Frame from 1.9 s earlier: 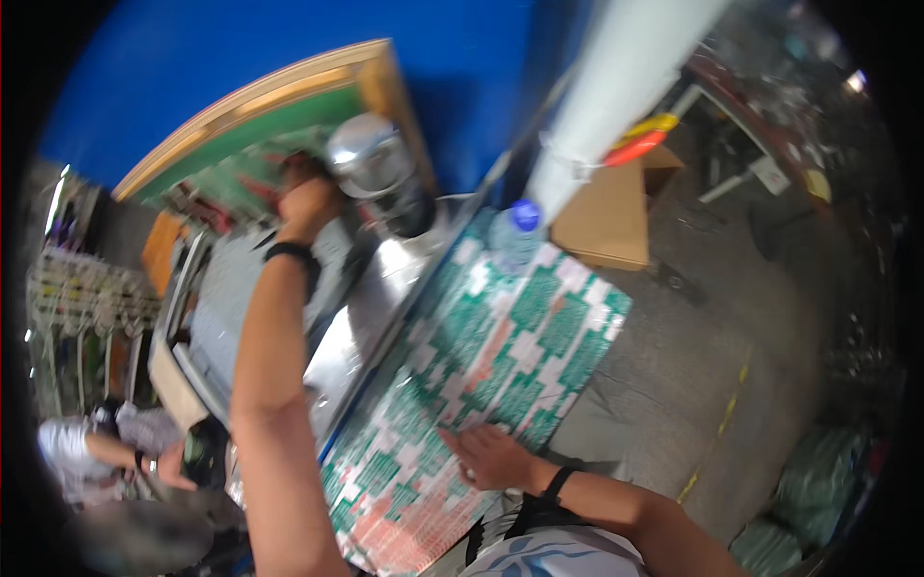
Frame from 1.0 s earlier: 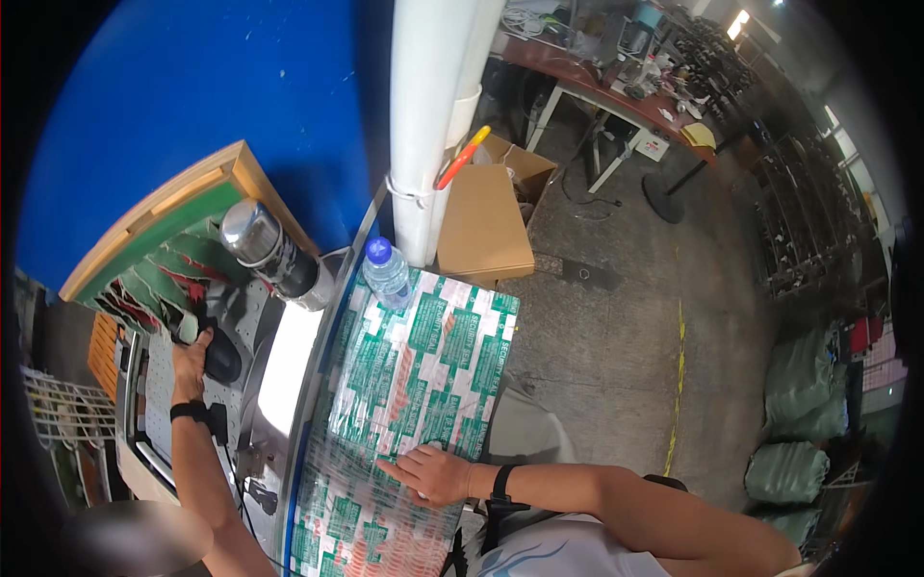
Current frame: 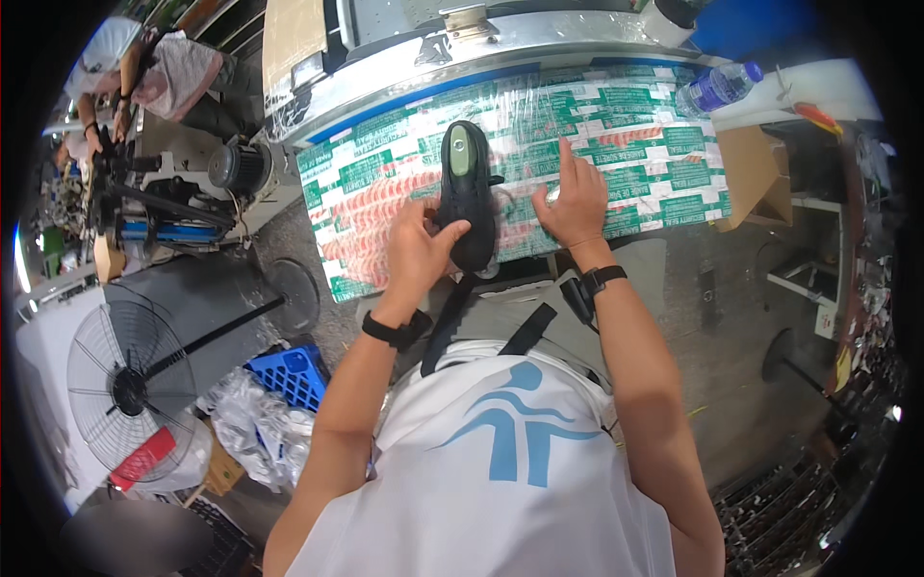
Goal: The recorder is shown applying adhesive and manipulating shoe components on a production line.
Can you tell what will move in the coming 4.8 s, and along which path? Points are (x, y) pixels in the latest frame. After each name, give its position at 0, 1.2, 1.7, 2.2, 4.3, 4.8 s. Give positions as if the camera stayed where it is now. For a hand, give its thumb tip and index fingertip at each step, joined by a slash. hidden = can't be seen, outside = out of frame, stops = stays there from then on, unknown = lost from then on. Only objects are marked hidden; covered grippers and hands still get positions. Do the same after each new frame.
black shoe on green last: (468, 199) (470, 217) (471, 218) (469, 218) (466, 217) (467, 226)
small metal lace hook tool: (553, 190) (496, 226) (558, 213) (482, 260) (453, 297) (497, 283)
left hand: (456, 225)/(433, 206) (452, 165)/(438, 143) (463, 148)/(450, 130) (467, 145)/(464, 144) (478, 160)/(474, 139) (470, 155)/(475, 138)
right hand: (546, 186)/(564, 136) (493, 239)/(494, 206) (547, 226)/(556, 173) (473, 281)/(467, 223) (448, 303)/(443, 247) (491, 290)/(477, 231)

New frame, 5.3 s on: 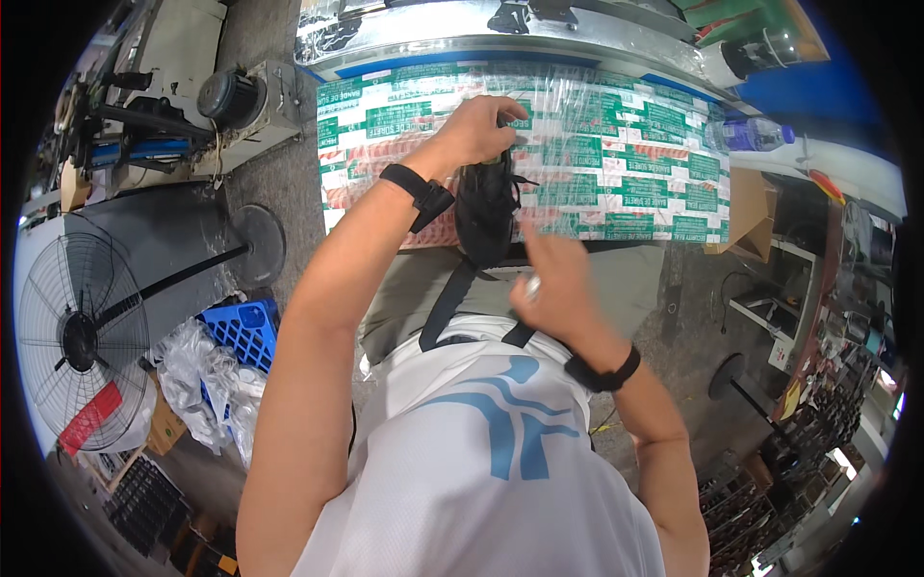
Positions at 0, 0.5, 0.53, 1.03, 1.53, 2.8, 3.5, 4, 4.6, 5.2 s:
black shoe on green last: (487, 195) (496, 159) (497, 164) (397, 139) outside outside stops
black shoe on green last: hidden hidden hidden outside outside (491, 177) (499, 185) (489, 177) (489, 183) (484, 191)
small metal lace hook tool: (530, 277) (592, 219) (592, 209) (586, 167) (582, 176) (586, 160) (525, 253) (500, 237) (473, 277) (563, 321)
left hand: (516, 136)/(519, 119) (524, 169)/(470, 98) (521, 179)/(468, 104) (399, 130)/(383, 113) outside (485, 194)/(461, 173) (555, 78)/(554, 57) (511, 134)/(509, 103) (514, 136)/(506, 107) (509, 131)/(496, 103)
right hand: (516, 280)/(526, 220) (572, 225)/(597, 176) (573, 213)/(599, 167) (583, 164)/(614, 125) (579, 174)/(606, 134) (578, 155)/(608, 117) (507, 259)/(522, 203) (487, 241)/(493, 179) (458, 285)/(450, 228) (549, 323)/(556, 261)

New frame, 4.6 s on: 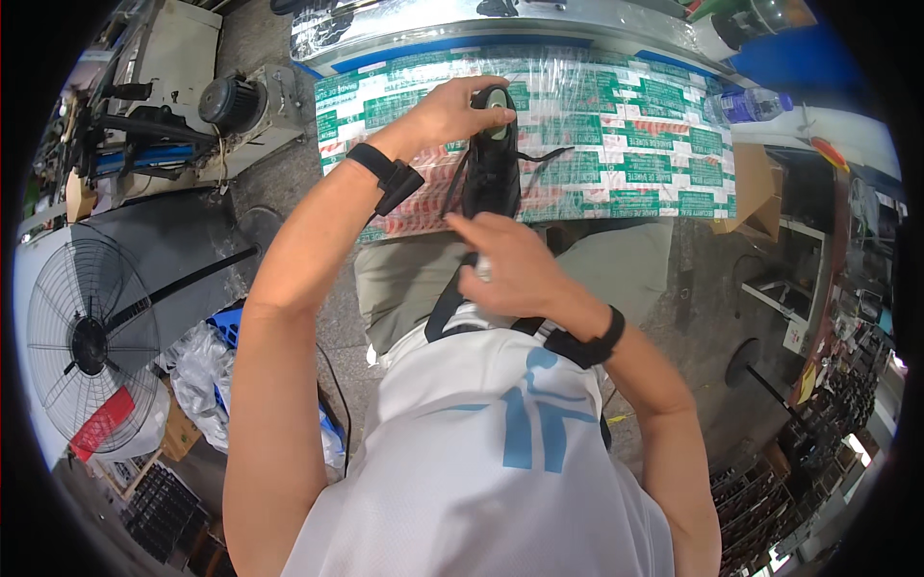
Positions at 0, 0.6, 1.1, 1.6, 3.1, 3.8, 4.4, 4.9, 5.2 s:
black shoe on green last: (491, 166) (486, 175) (484, 173) (490, 181) (476, 161) outside outside stops
black shoe on green last: hidden hidden hidden hidden outside outside outside outside (592, 31)
small metal lace hook tool: (478, 260) (572, 302) (513, 237) (516, 257) (581, 170) (577, 170) (556, 176) (562, 169) (571, 163)
left hand: (514, 120)/(505, 93) (509, 115)/(495, 90) (514, 116)/(498, 95) (510, 109)/(496, 88) (483, 166)/(445, 125) outside outside outside (521, 105)/(481, 43)
right hand: (464, 269)/(453, 211) (558, 305)/(562, 240) (501, 243)/(503, 174) (493, 267)/(494, 206) (575, 163)/(603, 120) (568, 166)/(594, 125) (552, 173)/(574, 128) (557, 165)/(581, 124) (560, 160)/(590, 117)

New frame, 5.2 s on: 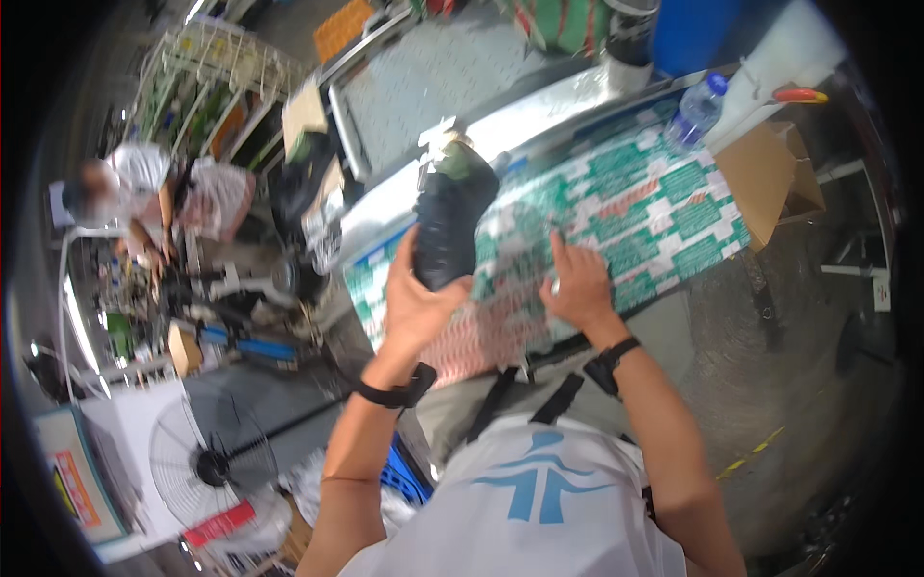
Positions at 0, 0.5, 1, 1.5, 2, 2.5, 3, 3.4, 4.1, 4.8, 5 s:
black shoe on green last: (450, 216) (484, 319) (483, 320) (476, 326) (479, 336) (481, 336) (480, 341) (481, 338) (484, 338) (487, 337) (488, 329)
small metal lace hook tool: (556, 281) (544, 329) (515, 363) (484, 386) (468, 430) (501, 386) (573, 418) (504, 393) (518, 396) (541, 376) (571, 313)
left hand: (466, 275)/(424, 229) (486, 334)/(482, 334) (463, 264)/(435, 241) (482, 275)/(473, 255) (464, 282)/(455, 265) (474, 291)/(460, 262) (475, 292)/(464, 265) (485, 289)/(474, 266) (478, 286)/(465, 262) (485, 300)/(456, 272) (512, 337)/(455, 294)
right hand: (549, 280)/(554, 231) (532, 339)/(532, 286) (511, 367)/(490, 318) (476, 396)/(472, 349) (466, 432)/(443, 391) (499, 388)/(478, 342) (568, 422)/(545, 371) (502, 396)/(478, 350) (513, 403)/(492, 353) (534, 380)/(520, 327) (561, 317)/(562, 269)

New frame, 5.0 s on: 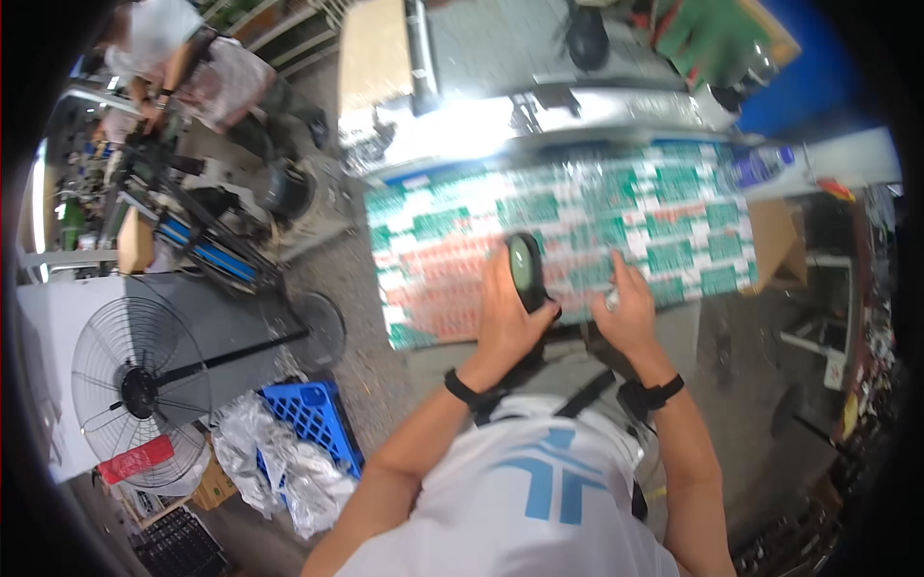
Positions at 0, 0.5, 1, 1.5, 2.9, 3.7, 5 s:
black shoe on green last: (527, 288) (445, 261) (384, 67) (352, 89) stops
black shoe on green last: (586, 35) (586, 35) (586, 35) (575, 29) (537, 285) (531, 270) (537, 271)
small metal lace hook tool: (612, 294) (605, 259) (602, 268) (595, 268) (553, 316) (554, 309) (588, 369)
left hand: (551, 303)/(505, 243) (438, 253)/(424, 241) (409, 54)/(412, 25) (554, 22)/(543, 25) (509, 199)/(515, 214) (546, 221)/(535, 187) (549, 207)/(526, 192)
right hand: (600, 296)/(616, 250) (600, 258)/(619, 213) (599, 263)/(617, 222) (592, 264)/(607, 221) (540, 325)/(543, 269) (536, 317)/(536, 268) (578, 375)/(584, 315)

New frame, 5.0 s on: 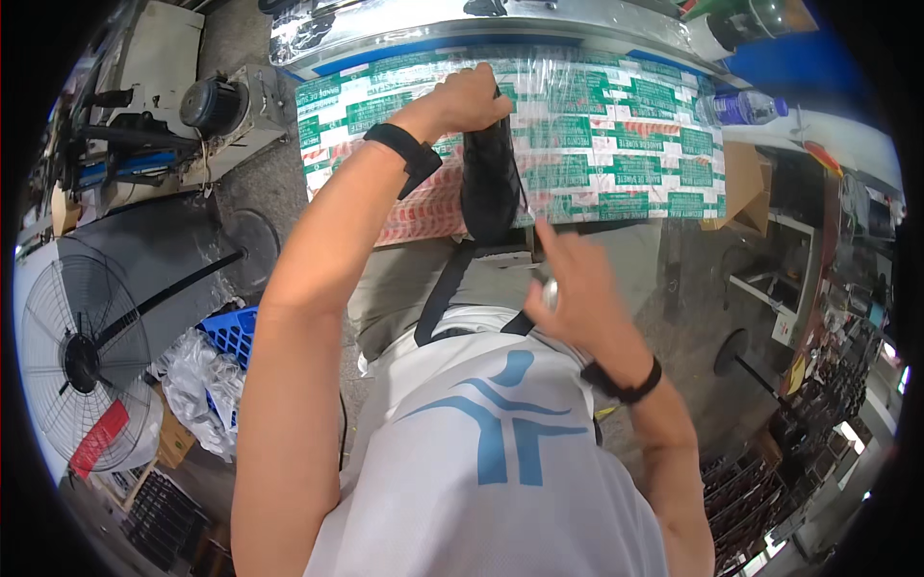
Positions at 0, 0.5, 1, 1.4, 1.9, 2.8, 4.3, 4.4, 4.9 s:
black shoe on green last: (489, 170) (488, 172) (485, 173) (484, 175) (486, 175) outside outside stops
black shoe on green last: hidden hidden hidden hidden hidden outside (580, 3) (506, 96) (475, 178)
small metal lace hook tool: (547, 283) (518, 233) (508, 222) (510, 243) (525, 258) (572, 170) (551, 174) (560, 169) (535, 229)
left hand: (508, 104)/(481, 88) (504, 107)/(483, 86) (506, 98)/(489, 87) (509, 105)/(495, 86) (509, 110)/(490, 83) outside (536, 27)/outside (500, 137)/(461, 78) (443, 178)/(439, 163)
right hand: (535, 288)/(544, 221) (508, 236)/(509, 174) (486, 241)/(484, 184) (498, 248)/(502, 181) (512, 260)/(524, 199) (563, 168)/(588, 126) (546, 172)/(569, 127) (551, 164)/(578, 119) (519, 233)/(530, 169)

